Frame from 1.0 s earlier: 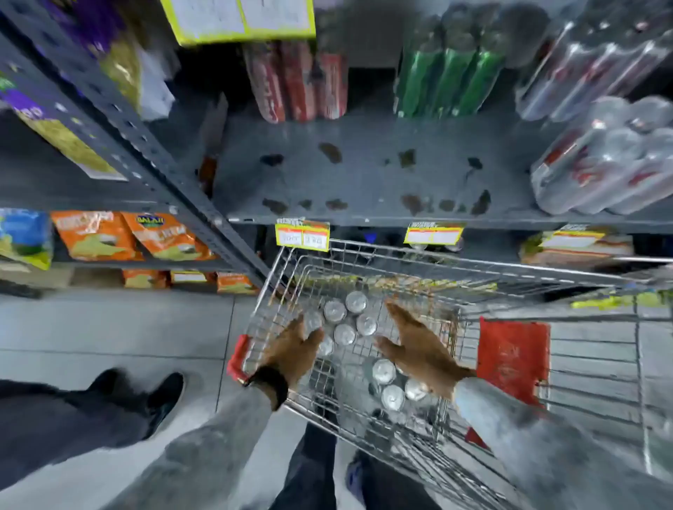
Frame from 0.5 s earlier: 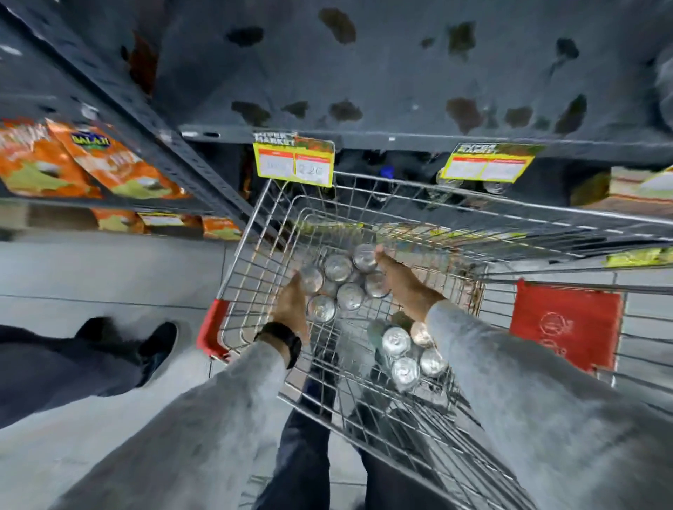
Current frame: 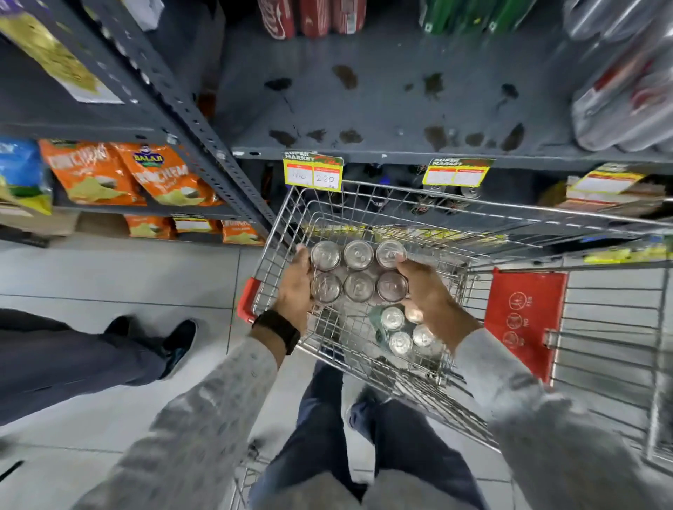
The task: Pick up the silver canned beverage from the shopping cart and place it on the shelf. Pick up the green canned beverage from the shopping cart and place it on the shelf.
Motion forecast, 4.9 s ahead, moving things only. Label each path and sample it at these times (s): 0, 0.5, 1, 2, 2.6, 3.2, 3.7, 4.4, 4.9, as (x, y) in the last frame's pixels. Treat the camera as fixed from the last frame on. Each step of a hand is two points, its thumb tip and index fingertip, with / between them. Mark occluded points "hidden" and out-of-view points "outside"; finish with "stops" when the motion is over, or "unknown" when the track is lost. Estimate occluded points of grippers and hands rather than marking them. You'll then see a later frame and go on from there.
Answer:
six-pack of red cola cans: (359, 273) (346, 128) (320, 79) (281, 90) stops
six-pack of green soda cans: (408, 329) (408, 329) (408, 329) (420, 324) (435, 316) (562, 103) (509, 43) (505, 59) (511, 66)
left hand: (301, 244)/(307, 252) (215, 30)/(281, 82) outside/(261, 4) (393, 301)/(389, 318) (391, 290)/(412, 309) (483, 32)/(481, 107) outside/(473, 28) (455, 56)/(436, 52) (463, 60)/(443, 61)
right hand: (394, 252)/(387, 264) (396, 65)/(401, 100) (347, 6)/(351, 20) (445, 300)/(446, 308) (469, 307)/(462, 302) (625, 73)/(618, 93) (550, 8)/(549, 27) (578, 42)/(549, 46) (581, 55)/(567, 50)

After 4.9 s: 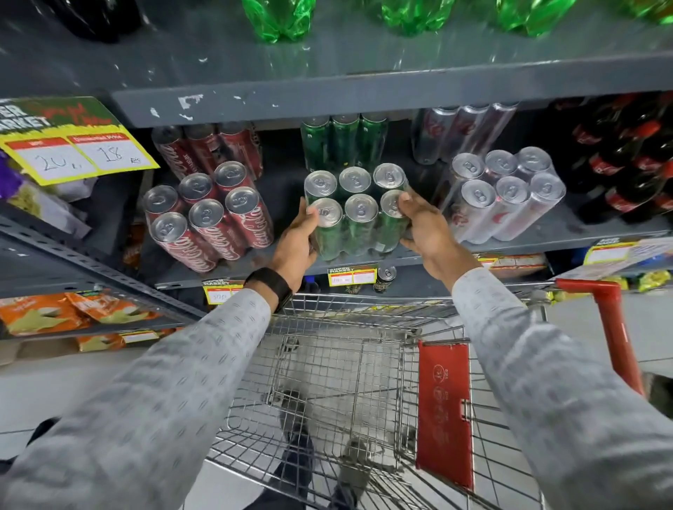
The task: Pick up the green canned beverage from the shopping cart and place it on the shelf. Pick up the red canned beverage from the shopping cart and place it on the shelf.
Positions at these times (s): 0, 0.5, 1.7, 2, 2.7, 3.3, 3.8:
six-pack of red cola cans: (206, 216) (206, 216) (238, 213) (250, 216) stops
left hand: (318, 212)/(313, 205) (314, 208)/(313, 204) (162, 226)/(172, 225) (157, 228)/(177, 225) (146, 226)/(167, 221) (148, 228)/(166, 220) (144, 222)/(167, 219)
right hand: (402, 198)/(398, 190) (399, 197)/(401, 188) (225, 195)/(241, 191) (229, 208)/(239, 212) (227, 215)/(245, 209) (226, 216)/(242, 211) (222, 214)/(247, 208)

